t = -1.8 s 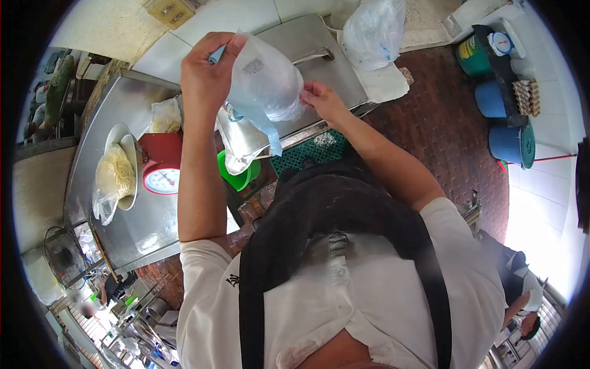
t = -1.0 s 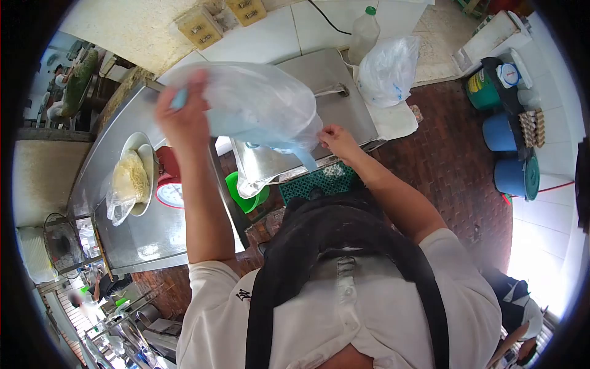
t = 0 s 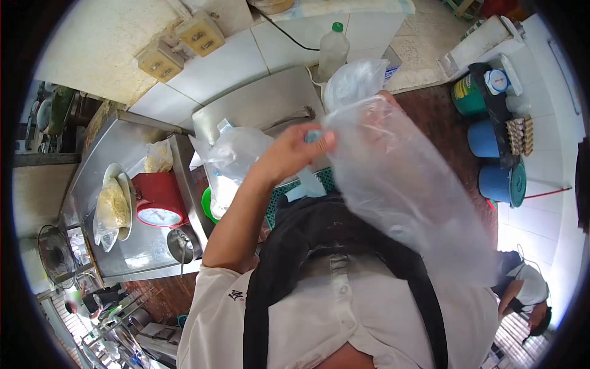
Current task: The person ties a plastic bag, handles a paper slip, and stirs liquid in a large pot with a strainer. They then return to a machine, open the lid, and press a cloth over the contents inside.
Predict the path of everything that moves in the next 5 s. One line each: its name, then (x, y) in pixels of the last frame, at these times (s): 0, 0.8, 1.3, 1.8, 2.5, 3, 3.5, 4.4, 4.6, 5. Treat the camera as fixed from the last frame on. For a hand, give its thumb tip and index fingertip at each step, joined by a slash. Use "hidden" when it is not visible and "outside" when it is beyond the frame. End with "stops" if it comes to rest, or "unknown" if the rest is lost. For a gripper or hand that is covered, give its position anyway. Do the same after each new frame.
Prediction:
clear plastic bag: (406, 180) (352, 94) (348, 93) (347, 88) (366, 119) (364, 99) (348, 76) (357, 85) (376, 71) (364, 74)
stack of plastic bags with blue print: (355, 83) (355, 83) (355, 83) (355, 83) hidden hidden (356, 101) (362, 104) (382, 93) (366, 87)
long blue backing paper strip: (309, 180) (355, 147) (336, 147) (333, 144) (333, 95) (336, 148) (344, 144) (331, 155) (359, 115) (352, 100)
left hand: (325, 132)/(313, 124) (325, 94)/(328, 91) (328, 100)/(324, 90) (332, 92)/(333, 91) (345, 93)/(341, 94) (339, 95)/(332, 96) (337, 104)/(335, 103) (333, 111)/(323, 108) (344, 50)/(323, 42) (366, 98)/(344, 80)
right hand: (384, 99)/(373, 89) (363, 97)/(365, 86) (364, 95)/(361, 92) (371, 93)/(365, 93) (369, 106)/(364, 98) (372, 90)/(365, 88) (365, 108)/(368, 84) (380, 109)/(379, 89) (412, 68)/(418, 51) (368, 92)/(378, 66)

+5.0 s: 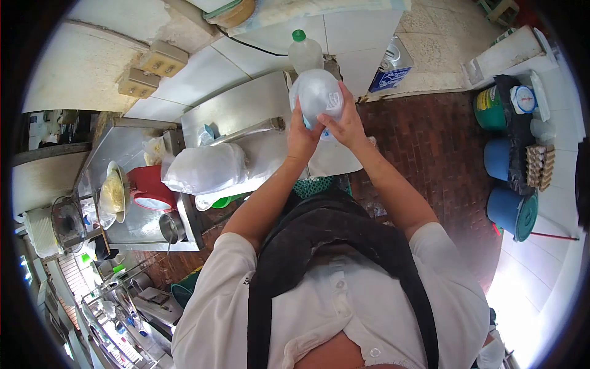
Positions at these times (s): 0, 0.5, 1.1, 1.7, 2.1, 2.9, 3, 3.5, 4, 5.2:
clear plastic bag: hidden hidden (194, 172) (194, 172) (194, 172) (194, 172) (194, 172) (191, 173) (207, 167) (212, 220)
long blue backing paper strip: (307, 121) (281, 187) (223, 236) (203, 250) (196, 245) (191, 249) (206, 241) (176, 216) (178, 216) (151, 275)
small white sticker label: hidden hidden (223, 220) (198, 229) (189, 224) (178, 228) (177, 227) (187, 188) hidden hidden
left hand: (325, 119)/(301, 97) (312, 138)/(292, 110) (221, 231)/(234, 191) (200, 227)/(204, 224) (190, 225)/(190, 221) (192, 239)/(196, 233) (202, 245)/(205, 240) (165, 184)/(160, 170) (172, 187)/(172, 174) (161, 270)/(154, 267)
right hand: (318, 116)/(340, 82) (324, 127)/(343, 103) (221, 220)/(226, 214) (194, 237)/(189, 225) (189, 230)/(192, 223) (179, 228)/(182, 224) (177, 227)/(179, 223) (185, 189)/(192, 185) (197, 174)/(224, 153) (232, 187)/(230, 180)

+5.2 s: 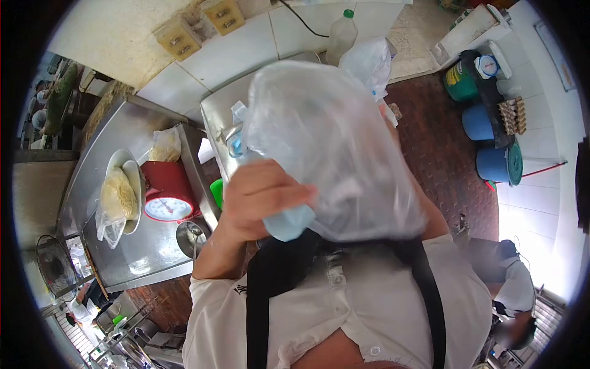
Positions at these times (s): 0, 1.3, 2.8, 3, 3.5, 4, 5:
clear plastic bag: (332, 148) (366, 82) (382, 92) (384, 106) (363, 82) (370, 71) (376, 65)
stack of plastic bags with blue print: (369, 65) (369, 65) (369, 65) (369, 65) (369, 65) (373, 82) (378, 70)
long blue backing paper strip: (288, 221) (393, 112) (382, 124) (345, 86) (375, 126) (361, 119) (349, 98)
left hand: (305, 206)/(314, 186) (347, 58)/(343, 60) (352, 74)/(351, 76) (352, 81)/(350, 89) (350, 90)/(344, 86) (347, 83)/(345, 90) (360, 87)/(348, 82)
right hand: (358, 103)/(341, 106) (386, 55)/(380, 58) (398, 82)/(389, 78) (395, 87)/(387, 81) (376, 88)/(373, 76) (382, 85)/(376, 75) (396, 73)/(392, 62)

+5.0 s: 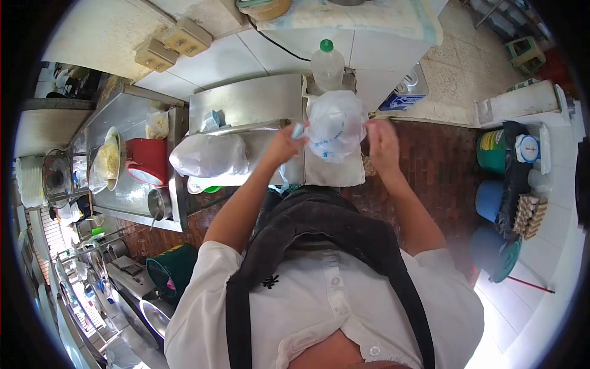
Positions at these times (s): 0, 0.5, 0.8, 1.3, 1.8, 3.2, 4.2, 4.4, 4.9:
stack of plastic bags with blue print: (336, 127) (336, 133) (350, 114) (317, 79) (217, 149) hidden hidden hidden hidden
stack of translucent plastic bags: (208, 155) (208, 155) (208, 155) (208, 155) (205, 163) (120, 264) (87, 242) (81, 236) (66, 219)
plastic bottle with green cap: (327, 66) (330, 78) (297, 97) (274, 189) (217, 230) (130, 285) (93, 255) (84, 248) (61, 226)
long blue backing paper strip: (293, 148) (332, 55) (271, 155) (240, 202) (196, 249) (127, 289) (95, 263) (87, 257) (65, 232)
left hand: (309, 140)/(305, 128) (343, 58)/(328, 47) (286, 83)/(272, 81) (258, 193)/(247, 188) (201, 247)/(194, 244) (126, 286)/(126, 288) (92, 256)/(92, 258) (84, 248)/(84, 250) (62, 226)/(61, 228)
right hand: (357, 138)/(363, 121) (335, 126)/(346, 112) (362, 93)/(377, 84) (311, 55)/(328, 31) (168, 184)/(161, 161) (105, 269)/(103, 266) (80, 242)/(79, 240) (74, 236)/(73, 234) (63, 220)/(61, 219)

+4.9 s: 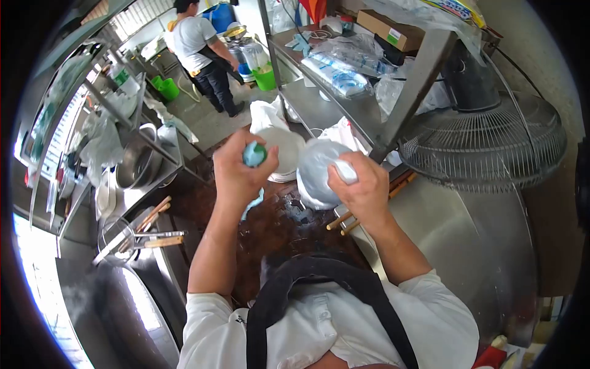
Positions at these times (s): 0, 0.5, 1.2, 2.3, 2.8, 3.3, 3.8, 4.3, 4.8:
stack of translucent plastic bags: (324, 173) (345, 56) (387, 65) (385, 80) (385, 80) hidden hidden hidden hidden
plastic bottle with green cap: (278, 152) (325, 47) (351, 50) (359, 53) hidden hidden hidden hidden hidden
long blue backing paper strip: (254, 198) (288, 79) (285, 96) (309, 109) (352, 287) (335, 304) (344, 338) outside outside
left hand: (274, 147)/(259, 144) (343, 33)/(338, 27) (339, 74)/(342, 50) (328, 80)/(335, 91) (339, 284)/(375, 275) (330, 310)/(331, 306) (340, 340)/(340, 338) outside outside
right hand: (332, 167)/(344, 159) (352, 43)/(363, 42) (358, 78)/(396, 79) (296, 127)/(329, 121) (370, 300)/(377, 296) (277, 343)/(279, 343) (234, 268)/(234, 269) outside outside

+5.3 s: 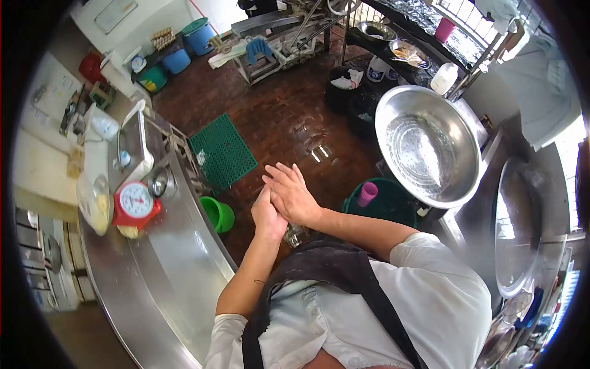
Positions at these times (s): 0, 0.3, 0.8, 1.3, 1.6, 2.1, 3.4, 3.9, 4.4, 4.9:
blue strip with white labels: (124, 159) (124, 159) (124, 159) (124, 159) (124, 159) (124, 159) (123, 156) (124, 128) (121, 129) (100, 125)
left hand: (264, 181)/(276, 173) (254, 126)/(264, 127) (257, 45)/(271, 43) (268, 29)/(276, 35) (232, 62)/(235, 65) (170, 89)/(171, 92) (124, 149)/(124, 156) (129, 113)/(126, 121) (116, 133)/(117, 131) (84, 123)/(85, 126)
right hand: (276, 191)/(267, 172) (264, 132)/(251, 111) (247, 53)/(246, 43) (344, 38)/(345, 42) (347, 60)/(354, 61) (235, 77)/(235, 79) (144, 92)/(143, 97) (124, 122)/(127, 126) (119, 116)/(119, 122) (104, 118)/(99, 120)

